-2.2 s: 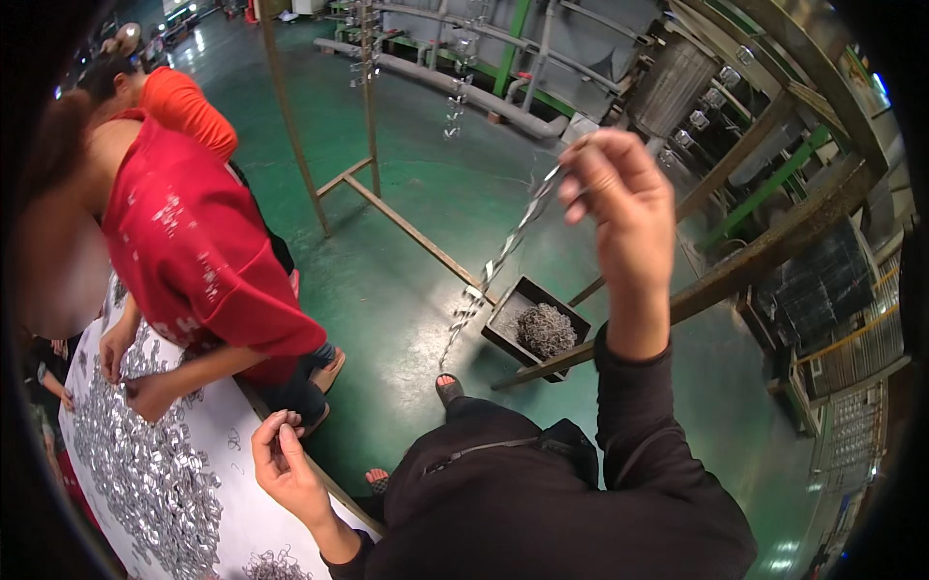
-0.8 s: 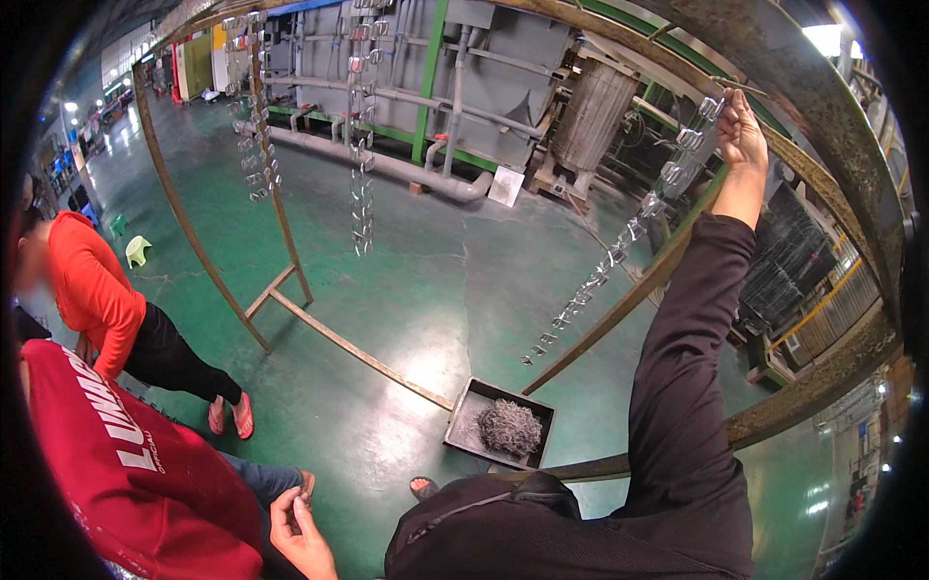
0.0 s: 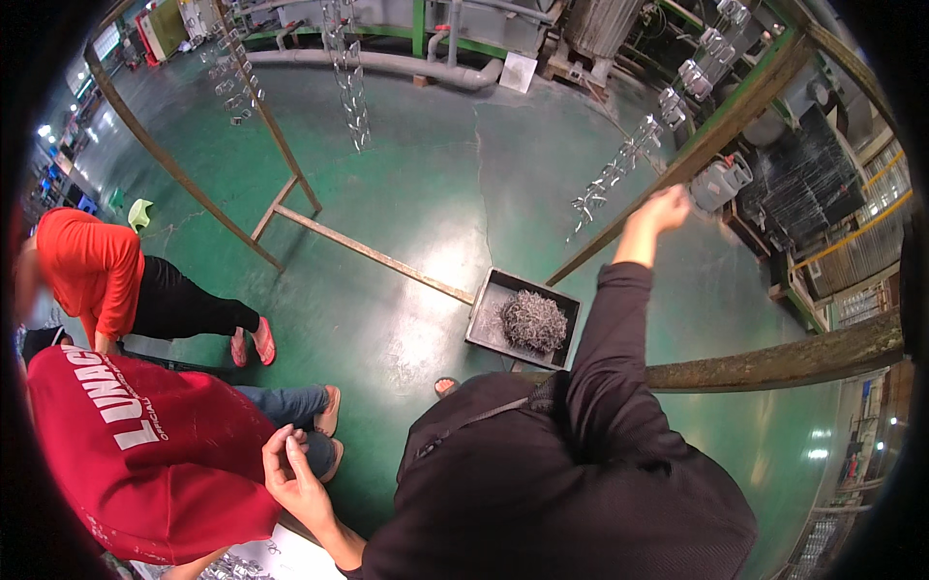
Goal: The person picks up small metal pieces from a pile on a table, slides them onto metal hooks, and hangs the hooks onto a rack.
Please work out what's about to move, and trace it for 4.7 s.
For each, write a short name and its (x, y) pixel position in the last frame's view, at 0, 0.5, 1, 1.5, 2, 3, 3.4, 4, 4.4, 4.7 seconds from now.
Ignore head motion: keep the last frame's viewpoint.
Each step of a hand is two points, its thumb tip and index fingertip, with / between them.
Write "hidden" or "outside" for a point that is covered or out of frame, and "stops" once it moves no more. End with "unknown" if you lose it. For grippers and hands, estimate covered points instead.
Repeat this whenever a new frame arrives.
short chain of metal buckles and hooks: hidden (565, 239) (562, 242) (597, 248) (448, 330) (350, 558) (374, 577) outside outside (394, 579)
silver metal buckle: hidden hidden hidden hidden hidden (342, 563) outside outside (395, 579) (394, 579)
left hand: (288, 441)/(289, 428) (292, 434)/(294, 424) (302, 450)/(304, 440) (321, 507)/(319, 498) (301, 568)/(296, 565) (352, 568)/(344, 566) outside outside (405, 579)/outside outside
right hand: (680, 186)/(672, 187) (572, 228)/(578, 224) (574, 231)/(579, 232) (603, 249)/(599, 247) (464, 315)/(461, 306) (354, 553)/(350, 552) (384, 567)/(377, 569) outside (345, 575)/(343, 574) (331, 568)/(330, 568)

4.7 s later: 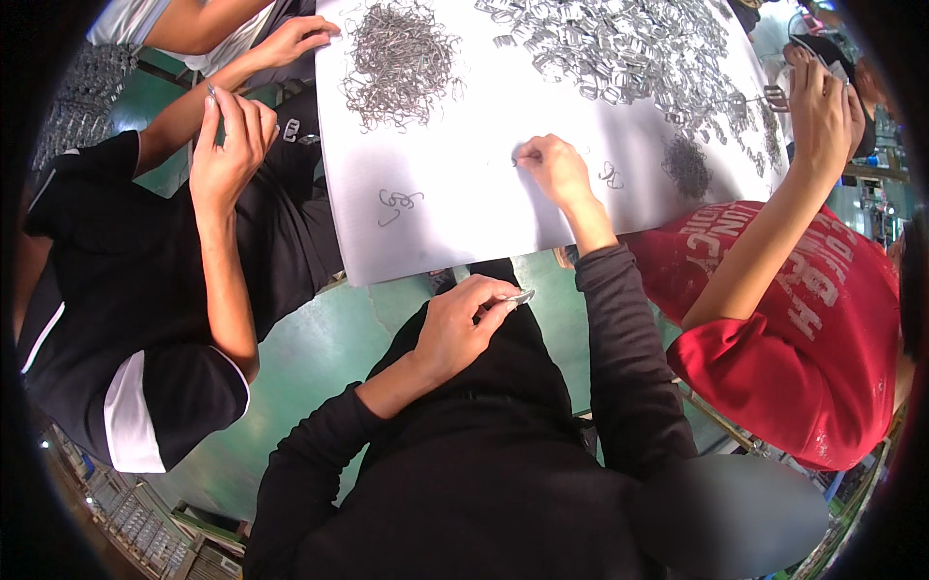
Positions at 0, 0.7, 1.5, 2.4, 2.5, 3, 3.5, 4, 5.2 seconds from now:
short chain of metal buckles and hooks: (520, 296) (541, 276) (615, 223) (572, 194) (551, 194) (543, 208) (586, 195) (610, 174) (544, 206)
silver metal buckle: (520, 296) (541, 275) hidden hidden hidden hidden hidden hidden hidden
silver metal buckle: hidden hidden hidden (577, 185) (552, 192) (544, 208) (581, 196) hidden hidden
left hand: (506, 305)/(512, 295) (525, 283)/(531, 274) (564, 82)/(560, 75) (563, 190)/(560, 187) (540, 203)/(539, 196) (531, 218)/(531, 208) (569, 206)/(568, 194) (528, 93)/(525, 87) (544, 208)/(561, 178)
right hand: (525, 163)/(523, 158) (571, 222)/(566, 225) (624, 243)/(628, 239) (573, 208)/(579, 200) (568, 182)/(568, 178) (490, 137)/(500, 134) (601, 194)/(601, 191) (630, 188)/(633, 189) (559, 222)/(560, 212)

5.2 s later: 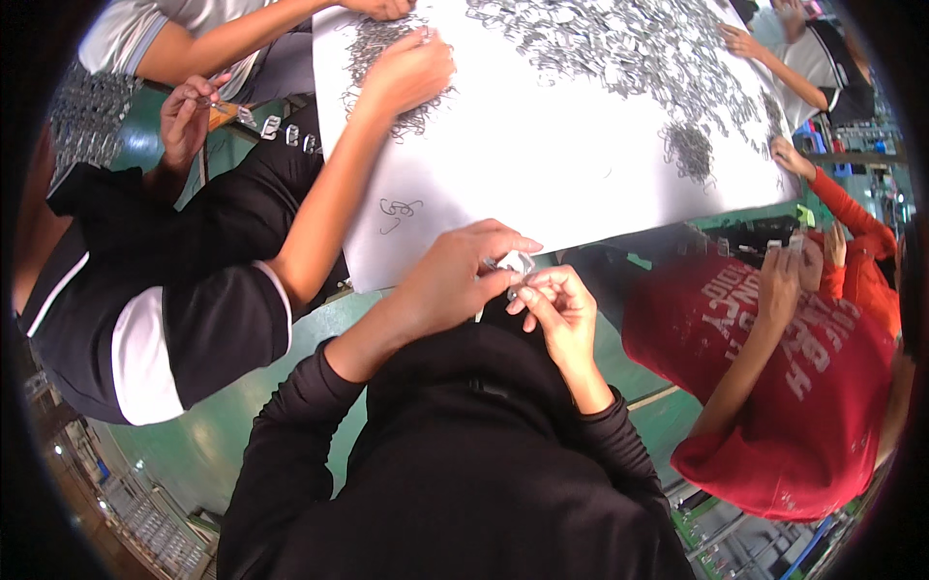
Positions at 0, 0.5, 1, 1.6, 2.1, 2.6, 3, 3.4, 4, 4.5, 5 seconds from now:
short chain of metal buckles and hooks: (515, 271) (510, 298) (510, 295) (498, 299) (514, 307) (504, 309) (506, 314) (513, 307) (567, 284) (615, 267) (619, 270)
silver metal buckle: (515, 262) (513, 300) (520, 300) (523, 308) (525, 308) (518, 314) (517, 315) (518, 306) (563, 282) hidden hidden
left hand: (511, 277)/(536, 246) (511, 313)/(523, 286) (519, 310)/(526, 291) (528, 319)/(531, 297) (529, 317)/(533, 301) (520, 320)/(525, 306) (520, 320)/(527, 307) (514, 317)/(520, 302) (541, 288)/(551, 278) (547, 144)/(546, 137) (531, 78)/(520, 66)
right hand: (531, 289)/(535, 277) (433, 169)/(426, 153) (452, 146)/(442, 121) (405, 134)/(388, 134) (490, 162)/(465, 157) (475, 161)/(462, 160) (443, 140)/(439, 137) (448, 121)/(449, 120) (579, 293)/(583, 290) (620, 291)/(630, 288) (622, 291)/(630, 288)

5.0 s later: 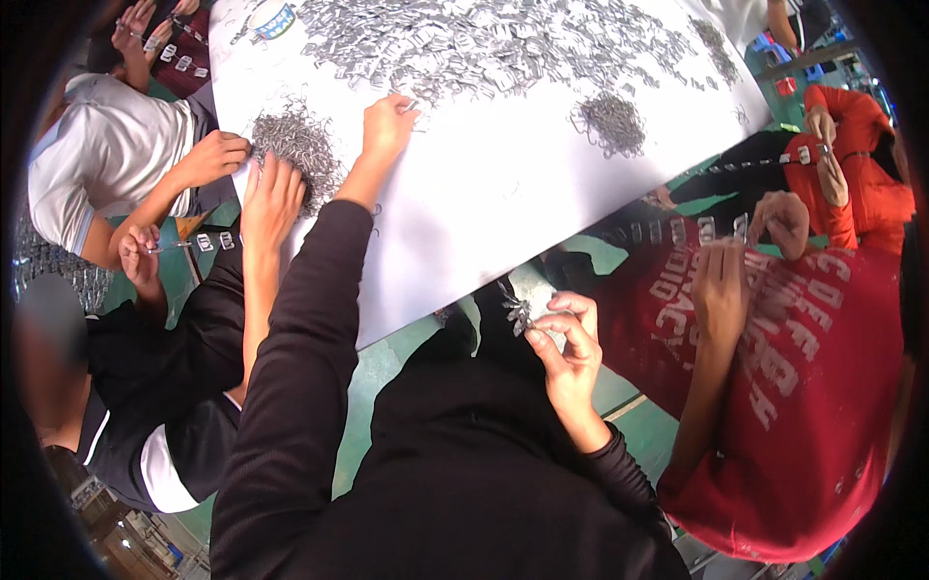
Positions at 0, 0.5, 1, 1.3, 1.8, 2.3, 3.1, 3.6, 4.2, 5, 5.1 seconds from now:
short chain of metal buckles and hooks: (518, 310) (477, 316) (438, 347) (440, 348) (458, 333) (479, 306) (460, 319) (461, 337) (432, 370) (434, 357) (433, 356)
silver metal buckle: hidden (477, 310) (441, 346) (444, 347) (459, 333) hidden hidden hidden hidden hidden hidden
silver metal buckle: hidden hidden hidden hidden hidden hidden (434, 229) (462, 338) (440, 370) (447, 361) (448, 363)
left hand: (415, 113)/(404, 103) (463, 311)/(471, 309) (432, 356)/(431, 348) (438, 356)/(438, 346) (444, 346)/(441, 335) (423, 188)/(425, 181) (424, 235)/(425, 224) (444, 345)/(443, 337) (434, 379)/(427, 370) (437, 372)/(436, 363) (438, 373)/(438, 365)
right hand: (526, 332)/(535, 327) (478, 334)/(485, 325) (407, 254)/(409, 247) (392, 238)/(390, 231) (464, 346)/(466, 345) (492, 329)/(504, 322) (474, 330)/(483, 322) (467, 352)/(469, 338) (365, 217)/(369, 211) (364, 240)/(364, 238) (357, 247)/(357, 244)

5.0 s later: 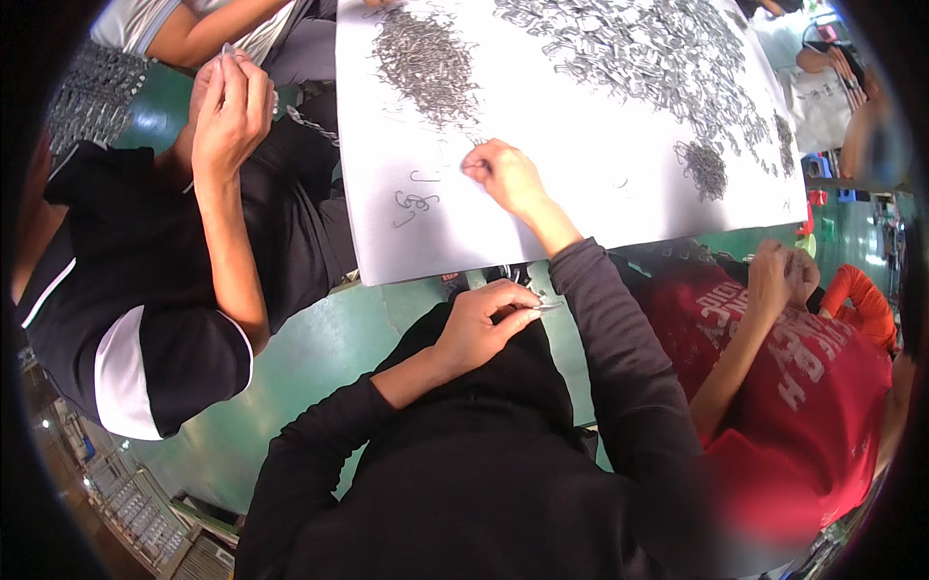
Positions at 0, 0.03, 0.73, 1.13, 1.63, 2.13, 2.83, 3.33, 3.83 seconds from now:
short chain of metal buckles and hooks: (534, 299) (531, 298) (572, 290) (604, 275) (629, 255) (621, 263) (586, 269) (525, 297) (509, 303)
silver metal buckle: (547, 306) (546, 308) (575, 293) (601, 282) hidden hidden hidden hidden hidden
silver metal buckle: hidden hidden hidden hidden hidden hidden (590, 263) (528, 297) (516, 302)
left hand: (531, 315)/(534, 305) (531, 317)/(534, 308) (559, 303)/(562, 292) (582, 287)/(586, 274) (571, 142)/(569, 135) (559, 86)/(548, 67) (577, 266)/(578, 261) (516, 305)/(514, 294) (509, 312)/(506, 303)
right hand: (475, 168)/(474, 166) (463, 172)/(464, 169) (609, 263)/(605, 264) (622, 275)/(626, 275) (642, 285)/(652, 285) (628, 290)/(637, 291) (582, 288)/(591, 284) (523, 209)/(525, 204) (445, 146)/(450, 144)

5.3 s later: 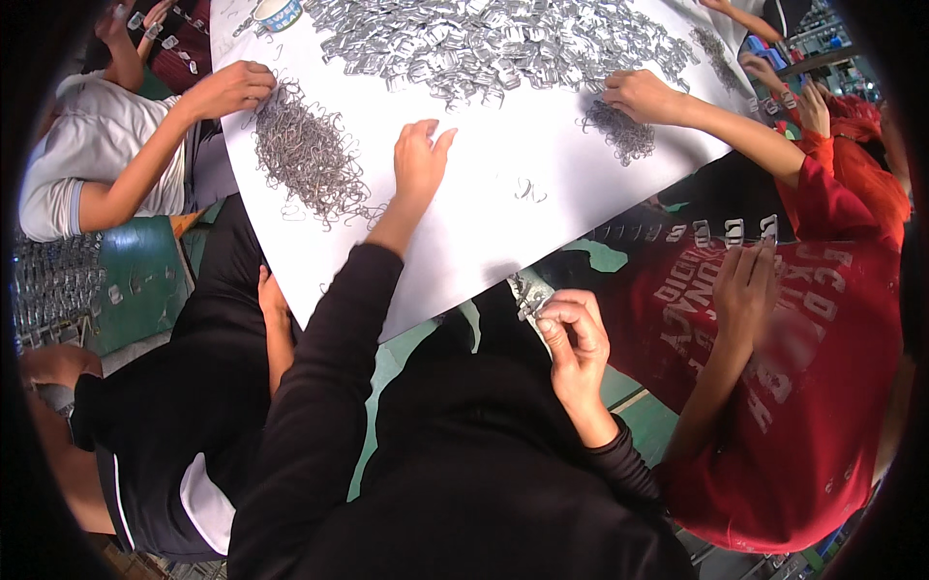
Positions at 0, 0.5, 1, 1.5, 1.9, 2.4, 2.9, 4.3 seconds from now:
short chain of metal buckles and hooks: (527, 297) (504, 311) (470, 330) (446, 360) (443, 370) (460, 348) (507, 327) (469, 312)
silver metal buckle: hidden (468, 162) (470, 318) (450, 362) (447, 369) (460, 347) hidden hidden
left hand: (452, 136)/(437, 128) (458, 168)/(448, 163) (456, 331)/(455, 317) (441, 372)/(440, 364) (439, 378)/(438, 370) (448, 360)/(446, 351) (486, 322)/(485, 302) (454, 322)/(454, 314)
right hand: (540, 318)/(542, 316) (521, 323)/(513, 321) (485, 338)/(489, 329) (398, 230)/(404, 224) (373, 202)/(381, 199) (469, 347)/(474, 338) (509, 341)/(524, 336) (469, 327)/(476, 319)

